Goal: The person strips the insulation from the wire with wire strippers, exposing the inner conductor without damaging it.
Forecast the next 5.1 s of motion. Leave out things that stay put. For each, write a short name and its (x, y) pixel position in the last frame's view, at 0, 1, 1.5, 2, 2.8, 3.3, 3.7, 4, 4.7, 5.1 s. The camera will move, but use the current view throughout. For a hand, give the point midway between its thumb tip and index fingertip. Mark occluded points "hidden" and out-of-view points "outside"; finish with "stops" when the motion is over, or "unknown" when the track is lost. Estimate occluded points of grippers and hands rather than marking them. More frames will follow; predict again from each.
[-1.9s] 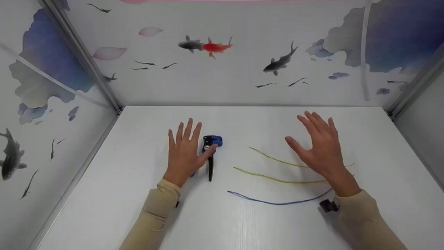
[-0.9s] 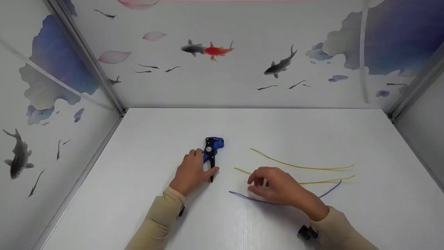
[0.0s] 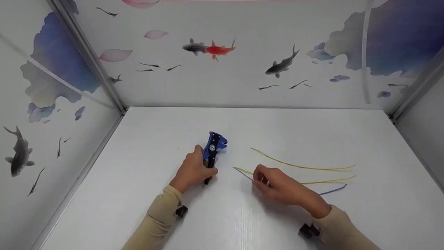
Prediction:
blue and black wire stripper: (211, 154) (234, 153) (237, 162) (237, 165) stops
blue wire: (288, 194) (301, 150) (308, 146) (302, 151) (298, 155) stops
left hand: (215, 162) (248, 166) (251, 177) stops
right hand: (257, 184) (284, 147) (290, 147) (282, 153) (279, 156) stops

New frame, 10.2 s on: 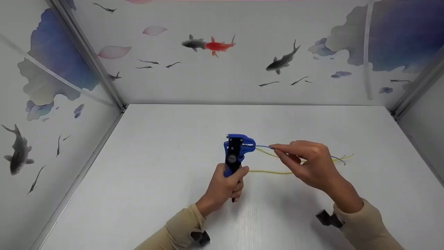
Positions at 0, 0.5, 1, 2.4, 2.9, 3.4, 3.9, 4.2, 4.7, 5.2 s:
blue and black wire stripper: (232, 162) (233, 162) (233, 162) (230, 159) (220, 157) (216, 155) stops
blue wire: (298, 150) (299, 150) (299, 150) (300, 150) (298, 161) (297, 171) (301, 191) stops
left hand: (248, 174) (249, 174) (254, 174) (251, 168) (240, 164) (235, 163) stops
right hand: (278, 152) (278, 152) (279, 151) (278, 149) (273, 160) (269, 172) (270, 184) (269, 187) (269, 182) (269, 171)

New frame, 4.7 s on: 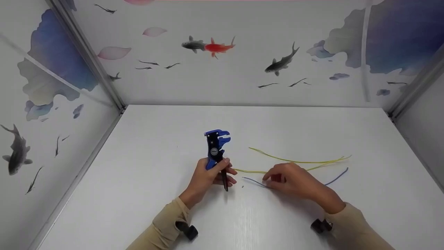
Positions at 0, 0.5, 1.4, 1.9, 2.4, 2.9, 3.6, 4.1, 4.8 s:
blue and black wire stripper: (215, 156) (216, 155) (218, 157) (219, 158) (222, 162) (225, 163) stops
yellow wire: (287, 172) (288, 172) (290, 165) (294, 157) (293, 154) (293, 151) (292, 151) (290, 152) (289, 154)
left hand: (233, 163) (234, 163) (236, 165) (238, 168) (241, 170) (243, 173) (244, 176) stops
right hand: (268, 183) (268, 172) (272, 168) (279, 157) (280, 153) (282, 150) (281, 151) (280, 153) (278, 155)

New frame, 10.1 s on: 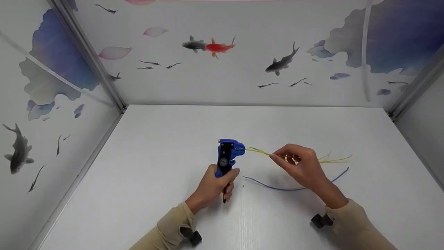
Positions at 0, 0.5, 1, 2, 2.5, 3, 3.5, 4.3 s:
left hand: (238, 178) (238, 179) (240, 178) (229, 169) (229, 170) (228, 170) (225, 170) (230, 169)

